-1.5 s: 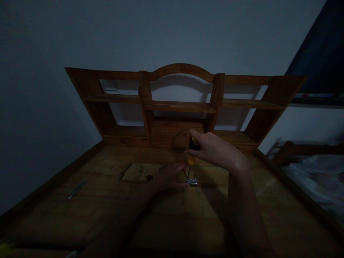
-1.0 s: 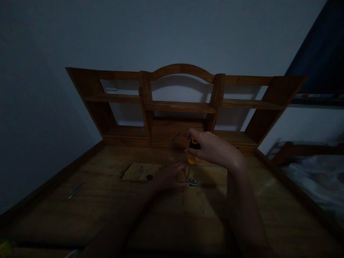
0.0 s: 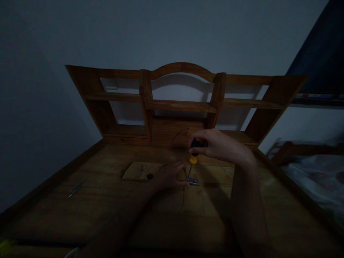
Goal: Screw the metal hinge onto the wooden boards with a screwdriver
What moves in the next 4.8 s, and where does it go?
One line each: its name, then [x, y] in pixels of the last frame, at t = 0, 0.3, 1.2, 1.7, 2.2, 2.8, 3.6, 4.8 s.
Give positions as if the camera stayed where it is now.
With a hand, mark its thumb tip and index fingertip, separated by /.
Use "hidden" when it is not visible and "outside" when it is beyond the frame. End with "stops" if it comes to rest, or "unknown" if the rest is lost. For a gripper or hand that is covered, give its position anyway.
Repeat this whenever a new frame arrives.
right hand: [193, 151]/[191, 150] [200, 151]/[190, 147] [188, 151]/[191, 142] [189, 151]/[192, 141] [186, 151]/[190, 139] [191, 153]/[190, 143] [187, 151]/[188, 139] [188, 147]/[191, 142]

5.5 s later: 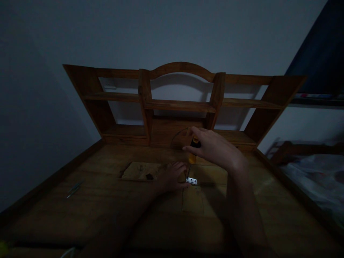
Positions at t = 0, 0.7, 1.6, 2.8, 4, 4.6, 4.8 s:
right hand: [188, 148]/[190, 138] [195, 152]/[190, 144] [193, 155]/[189, 146] [182, 150]/[188, 142] [188, 154]/[189, 145] [187, 154]/[191, 145] [188, 153]/[192, 146]

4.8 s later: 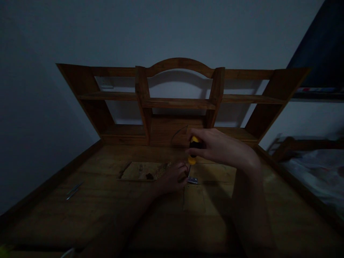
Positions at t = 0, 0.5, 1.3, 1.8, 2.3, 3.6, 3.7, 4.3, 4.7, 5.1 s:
left hand: [187, 179]/[191, 175] [187, 180]/[191, 174] [188, 180]/[192, 174] [189, 186]/[190, 170] [187, 184]/[189, 168] [186, 184]/[188, 170] stops

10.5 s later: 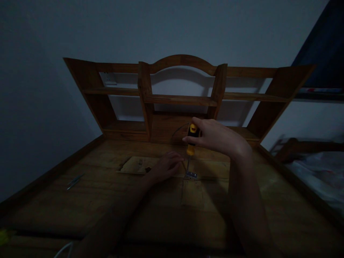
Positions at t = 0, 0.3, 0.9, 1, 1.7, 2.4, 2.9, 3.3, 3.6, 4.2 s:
left hand: [181, 164]/[186, 161] [182, 165]/[186, 162] [182, 165]/[186, 162] [182, 165]/[187, 162] [184, 181]/[186, 160] stops
right hand: [187, 139]/[193, 132] [188, 139]/[193, 133] [186, 140]/[189, 131] [188, 140]/[187, 130] [185, 142]/[190, 133] [188, 143]/[191, 134] [188, 135]/[190, 130] [187, 134]/[190, 128] [190, 134]/[188, 126] [190, 139]/[183, 136]

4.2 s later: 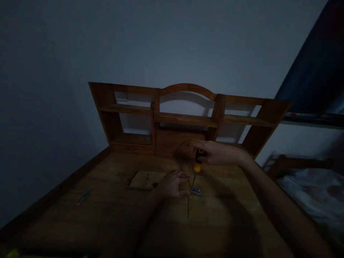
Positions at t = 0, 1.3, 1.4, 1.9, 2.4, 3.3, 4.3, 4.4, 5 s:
right hand: [199, 159]/[192, 156] [194, 158]/[199, 153] [199, 161]/[197, 152] [203, 162]/[200, 152] [203, 162]/[198, 152] [204, 164]/[199, 153] [200, 162]/[199, 153] [198, 159]/[204, 153] [197, 162]/[196, 150]

